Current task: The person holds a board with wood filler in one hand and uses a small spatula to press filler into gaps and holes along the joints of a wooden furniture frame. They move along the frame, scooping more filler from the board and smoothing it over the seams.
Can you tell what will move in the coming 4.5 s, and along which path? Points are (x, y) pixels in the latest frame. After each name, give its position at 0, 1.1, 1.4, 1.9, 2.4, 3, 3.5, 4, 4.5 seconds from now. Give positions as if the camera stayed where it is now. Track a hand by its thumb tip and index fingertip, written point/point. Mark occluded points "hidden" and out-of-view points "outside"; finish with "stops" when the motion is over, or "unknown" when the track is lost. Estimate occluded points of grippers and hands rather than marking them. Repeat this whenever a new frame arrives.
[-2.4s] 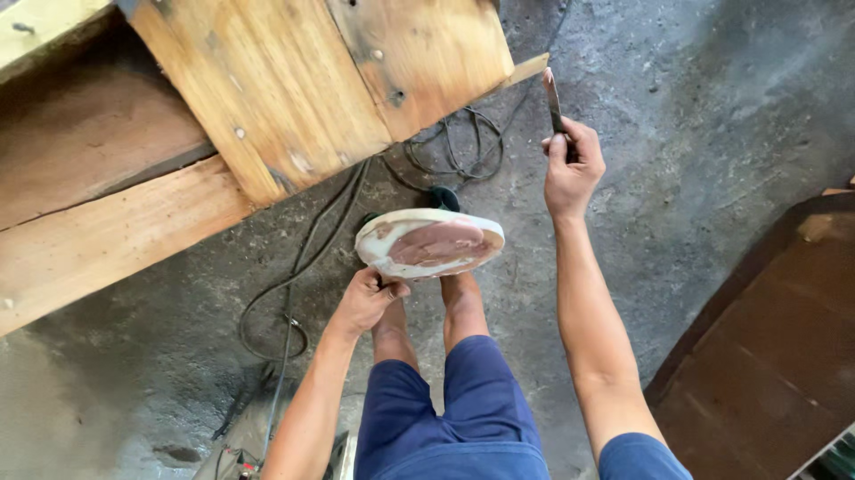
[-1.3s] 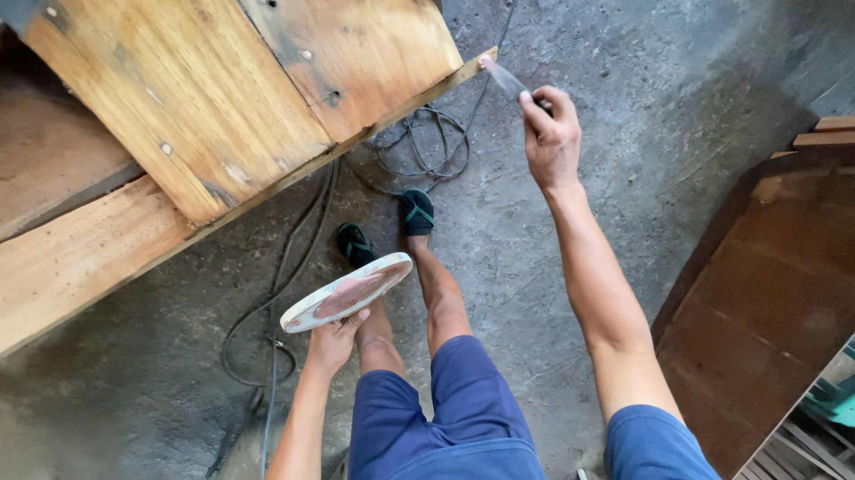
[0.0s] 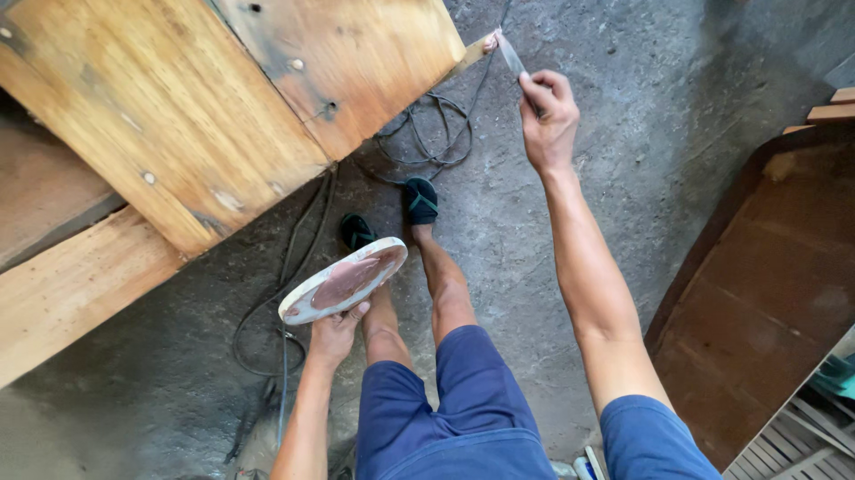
round paddle board with pink filler: (343, 281) (331, 284) (335, 284) (328, 289) (336, 278) (340, 256) (348, 259) (338, 258) (358, 228)
small metal spatula: (516, 65) (518, 55) (503, 60) (478, 93) (483, 65) (462, 93) (460, 76) (467, 99) hidden
left hand: (366, 304)/(360, 285) (355, 305)/(349, 286) (356, 306)/(350, 288) (350, 310)/(344, 289) (356, 305)/(348, 287) (363, 295)/(359, 277) (369, 299)/(360, 276) (361, 299)/(356, 280) (376, 286)/(372, 272)
right hand: (527, 98)/(526, 79) (528, 88)/(527, 67) (514, 93)/(508, 72) (479, 126)/(479, 109) (483, 99)/(482, 76) (460, 125)/(459, 105) (458, 109)/(459, 91) (468, 125)/(468, 109) (445, 112)/(463, 82)

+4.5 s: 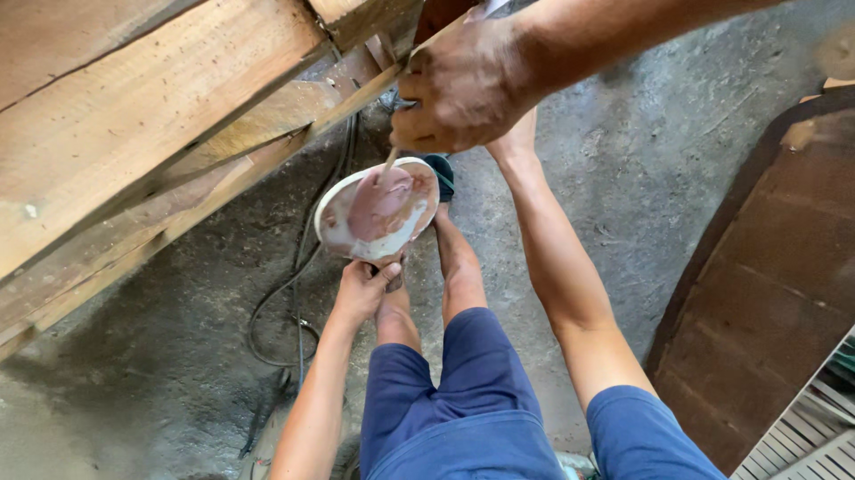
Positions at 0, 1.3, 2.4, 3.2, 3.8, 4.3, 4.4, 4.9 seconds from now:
round paddle board with pink filler: (377, 211) (426, 174) (370, 205) (362, 211) (370, 205) (364, 210) (365, 211) (375, 211)
small metal spatula: hidden (524, 115) (501, 33) (509, 44) (506, 35) (493, 52) (495, 68) (498, 49)
left hand: (395, 269)/(391, 255) (439, 238)/(444, 225) (398, 264)/(400, 253) (390, 272)/(392, 256) (397, 268)/(399, 255) (394, 272)/(397, 263) (394, 271)/(396, 260) (400, 270)/(402, 260)
right hand: (469, 85)/(487, 54) (531, 143)/(529, 124) (512, 66)/(508, 43) (509, 69)/(512, 44) (513, 78)/(511, 52) (488, 93)/(490, 69) (499, 97)/(499, 73) (502, 99)/(497, 77)

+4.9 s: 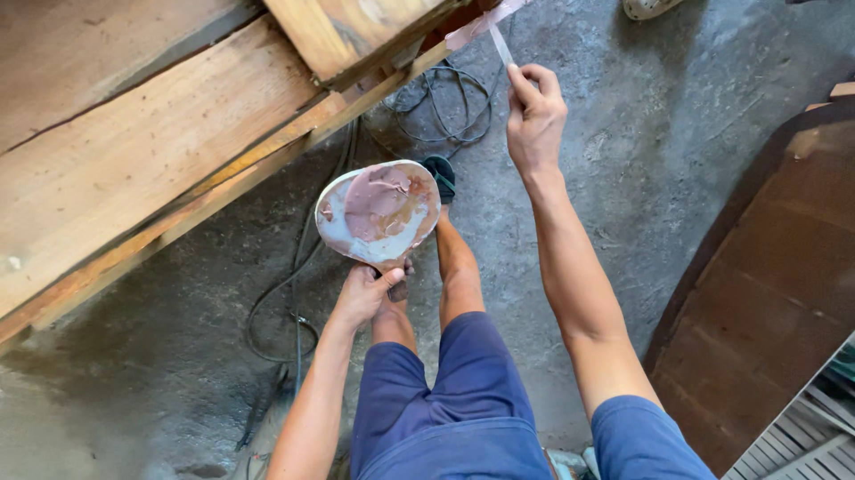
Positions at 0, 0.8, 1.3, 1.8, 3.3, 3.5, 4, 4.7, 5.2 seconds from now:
round paddle board with pink filler: (378, 212) (374, 216) (387, 218) (380, 230) (395, 186) (402, 186) (358, 207) (351, 243) (344, 248)
small metal spatula: (504, 51) (473, 80) (478, 64) (483, 47) (407, 187) (404, 194) (470, 90) (495, 36) (445, 86)
left hand: (402, 272)/(404, 261) (396, 275)/(399, 263) (398, 276)/(396, 260) (395, 288)/(398, 274) (407, 257)/(407, 244) (410, 257)/(408, 252) (385, 270)/(389, 260) (381, 299)/(385, 290) (371, 305)/(376, 296)
right hand: (507, 102)/(502, 79) (489, 105)/(478, 89) unknown

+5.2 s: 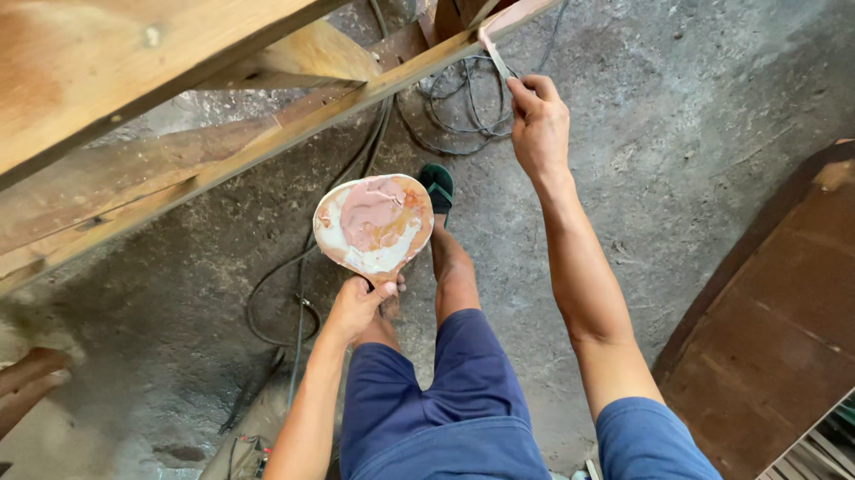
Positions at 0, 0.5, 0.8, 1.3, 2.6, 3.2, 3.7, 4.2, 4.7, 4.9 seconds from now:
round paddle board with pink filler: (373, 225) (338, 234) (337, 233) (341, 232) (334, 237) (337, 235) (335, 238) (334, 236) (326, 236) (322, 240)
small metal spatula: (501, 65) (487, 76) (548, 34) (490, 68) (468, 80) (475, 71) (445, 89) (472, 71) (436, 86) (420, 126)
left hand: (394, 286)/(399, 279) (359, 296)/(366, 288) (356, 294)/(363, 285) (357, 294)/(365, 285) (349, 299)/(357, 291) (352, 297)/(360, 288) (350, 300)/(358, 292) (350, 297)/(357, 290) (342, 297)/(352, 289) (341, 300)/(350, 293)
right hand: (518, 98)/(512, 77) (477, 111)/(484, 92) (548, 66)/(551, 44) (496, 108)/(495, 86) (474, 107)/(477, 84) (477, 106)/(479, 83) (447, 131)/(447, 110) (479, 107)/(478, 85) (436, 127)/(435, 105) (432, 154)/(429, 134)

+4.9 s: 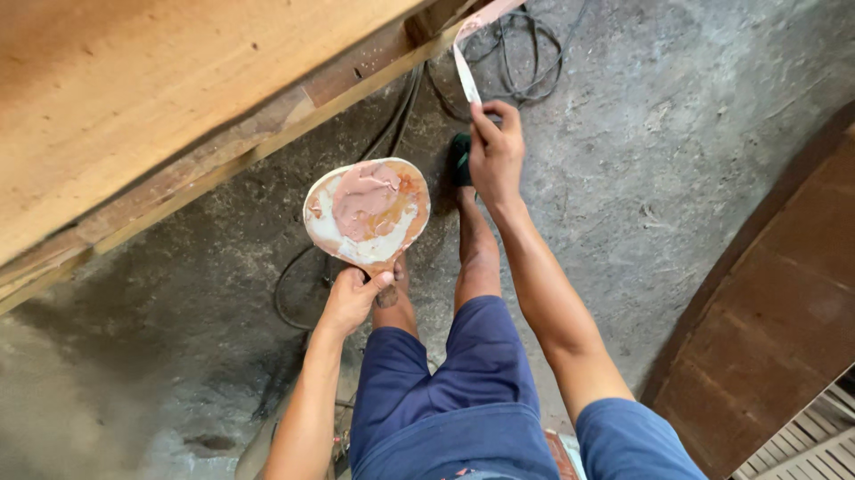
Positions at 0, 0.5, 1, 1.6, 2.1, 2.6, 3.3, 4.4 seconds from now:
round paddle board with pink filler: (366, 213) (376, 212) (374, 212) (372, 212) (375, 213) (365, 217) (381, 214) (389, 202)
small metal spatula: (469, 84) (476, 76) (465, 69) (471, 79) (490, 64) (510, 50) (549, 47) (517, 46)
left hand: (391, 275)/(397, 267) (397, 273)/(402, 266) (395, 273)/(401, 265) (395, 272)/(401, 267) (394, 275)/(400, 268) (388, 279)/(394, 271) (404, 276)/(408, 268) (409, 268)/(412, 259)
right hand: (481, 114)/(480, 92) (488, 118)/(484, 95) (471, 111)/(465, 87) (498, 103)/(488, 80) (476, 16)/(464, 20) (525, 82)/(523, 61) (543, 62)/(539, 48) (521, 85)/(524, 60)

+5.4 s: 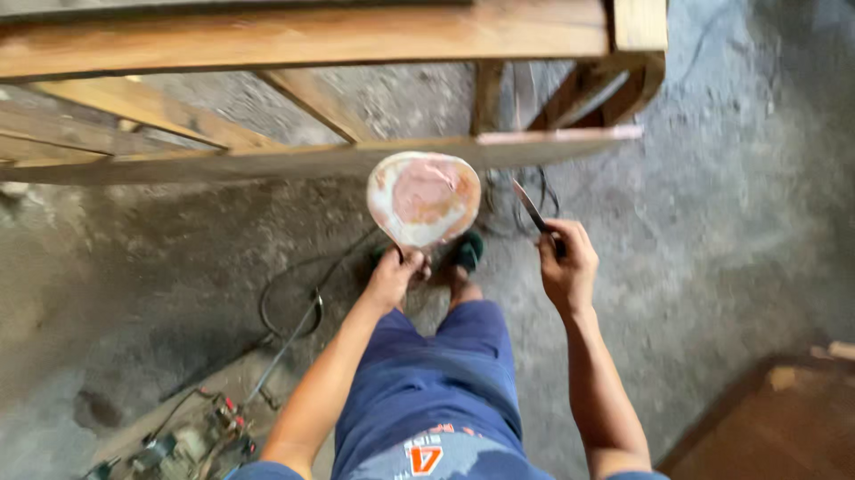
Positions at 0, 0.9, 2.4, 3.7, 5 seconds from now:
round paddle board with pink filler: (423, 199) (297, 283) (326, 212) (384, 225) (343, 224)
small metal spatula: (532, 211) (325, 329) (379, 227) (491, 166) (476, 170)
left hand: (422, 257)/(426, 266) (278, 310)/(272, 299) (315, 276)/(322, 275) (372, 261)/(370, 264) (327, 257)/(326, 259)
right hand: (541, 238)/(545, 225) (351, 351)/(343, 337) (405, 250)/(394, 233) (490, 175)/(498, 166) (469, 187)/(473, 178)

